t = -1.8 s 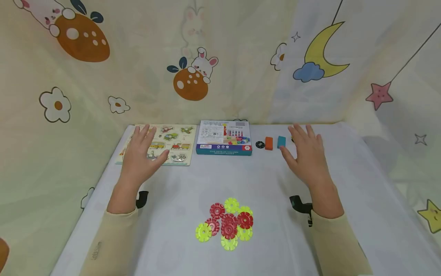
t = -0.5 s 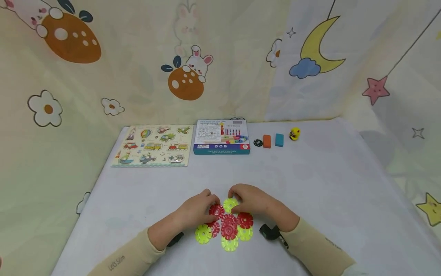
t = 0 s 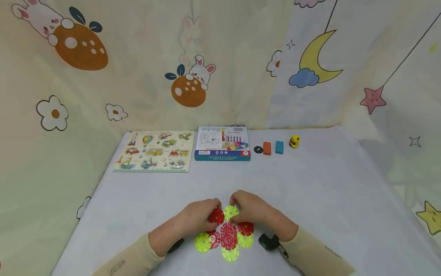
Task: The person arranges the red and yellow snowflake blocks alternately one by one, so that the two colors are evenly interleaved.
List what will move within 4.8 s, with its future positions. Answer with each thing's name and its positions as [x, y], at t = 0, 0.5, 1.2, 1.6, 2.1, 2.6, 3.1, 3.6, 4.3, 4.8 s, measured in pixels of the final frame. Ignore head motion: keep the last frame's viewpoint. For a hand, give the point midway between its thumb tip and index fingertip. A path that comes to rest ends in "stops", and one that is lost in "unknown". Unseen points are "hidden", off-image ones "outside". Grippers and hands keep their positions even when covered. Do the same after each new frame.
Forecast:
red snowflake block: [216, 217] [210, 210] [166, 187] [166, 187] [165, 187] [165, 187] [166, 186] [169, 184] hidden hidden
yellow snowflake block: [231, 212] [234, 208] [235, 208] [220, 194] [185, 187] [181, 186] stops
left hand: [220, 222] [213, 214] [169, 189] [169, 189] [168, 189] [168, 189] [172, 186] [180, 188] stops
right hand: [232, 216] [231, 210] [232, 213] [217, 198] [183, 191] [183, 188] [182, 189] [182, 187] [215, 230] [214, 244]

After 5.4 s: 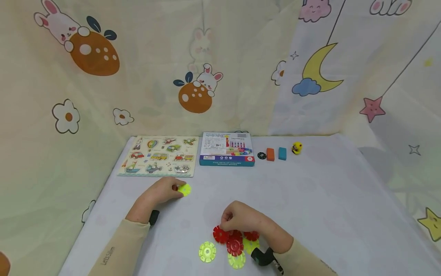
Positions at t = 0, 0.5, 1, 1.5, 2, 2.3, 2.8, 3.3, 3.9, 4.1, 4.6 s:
red snowflake block: [221, 234] [212, 195] [199, 188] stops
yellow snowflake block: [207, 251] [207, 251] [207, 251] [207, 251] [207, 251] [207, 251] [206, 252] [212, 240] [214, 189] stops
left hand: [185, 191] [185, 191] [186, 191] [187, 191] [202, 194] [200, 192] [201, 192] [201, 192] [201, 192] [201, 192] [206, 190]
right hand: [223, 231] [214, 190] [201, 188] [201, 191] [203, 189] [204, 200] [207, 256] [210, 239] [216, 189] [219, 191] [219, 192]

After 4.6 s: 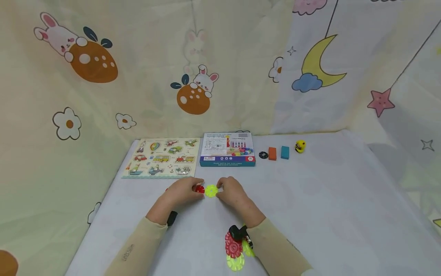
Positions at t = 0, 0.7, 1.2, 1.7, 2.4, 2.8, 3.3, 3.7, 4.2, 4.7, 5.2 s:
red snowflake block: [248, 234] [248, 234] [249, 232] [248, 227] [226, 190] stops
yellow snowflake block: [250, 225] [250, 225] [250, 225] [250, 225] [250, 225] [250, 225] [250, 225] [250, 225] [252, 226] [244, 190] [238, 191]
left hand: [206, 191] [213, 192] [213, 192] [213, 192] [213, 193] [213, 193] [227, 193] stops
right hand: [218, 193] [222, 196] [247, 234] [248, 229] [229, 187] [229, 192] [229, 192] [243, 216] [252, 228] [246, 190] [240, 192]

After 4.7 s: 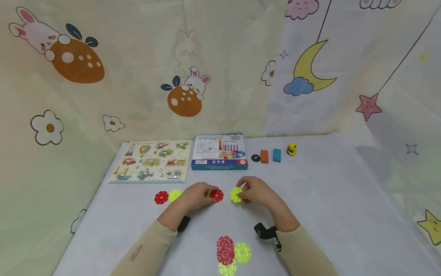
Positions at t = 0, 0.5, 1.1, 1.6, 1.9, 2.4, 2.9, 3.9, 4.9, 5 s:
red snowflake block: [225, 245] [225, 245] [225, 245] [221, 248] [223, 247] [228, 231] [246, 194] stops
yellow snowflake block: [242, 252] [242, 252] [242, 252] [242, 252] [242, 252] [242, 252] [242, 252] [242, 252] [247, 244] [251, 230]
left hand: [219, 197] [219, 197] [231, 197] [231, 197] [231, 196] [231, 196] [231, 196] [247, 196] stops
right hand: [238, 194] [232, 196] [234, 198] [223, 258] [222, 254] [226, 229] [249, 192] [252, 196] [245, 245] [247, 230]

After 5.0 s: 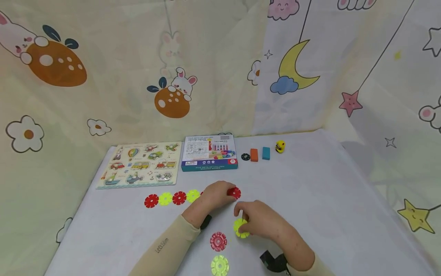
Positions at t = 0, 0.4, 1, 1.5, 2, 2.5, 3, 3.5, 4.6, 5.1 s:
yellow snowflake block: [242, 228] [250, 194] [247, 194] [248, 192] [246, 191] [248, 192] [247, 192] [244, 191] [249, 190] hidden
red snowflake block: [218, 242] [218, 242] [218, 242] [218, 242] [218, 242] [216, 242] [219, 242] [254, 194] [261, 191] [262, 192]
right hand: [238, 228] [251, 194] [252, 196] [253, 194] [249, 204] [218, 245] [221, 244] [255, 196] [269, 195] [268, 198]

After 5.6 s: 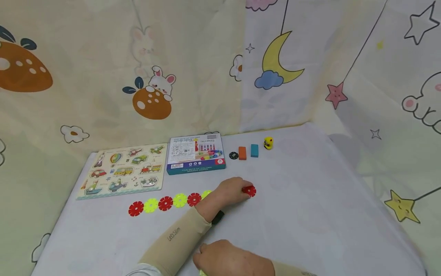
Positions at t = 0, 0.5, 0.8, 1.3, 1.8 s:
yellow snowflake block: [203, 273] [205, 272] [206, 271] [251, 197] [262, 187]
right hand: outside [201, 275] outside [247, 198] [262, 186]

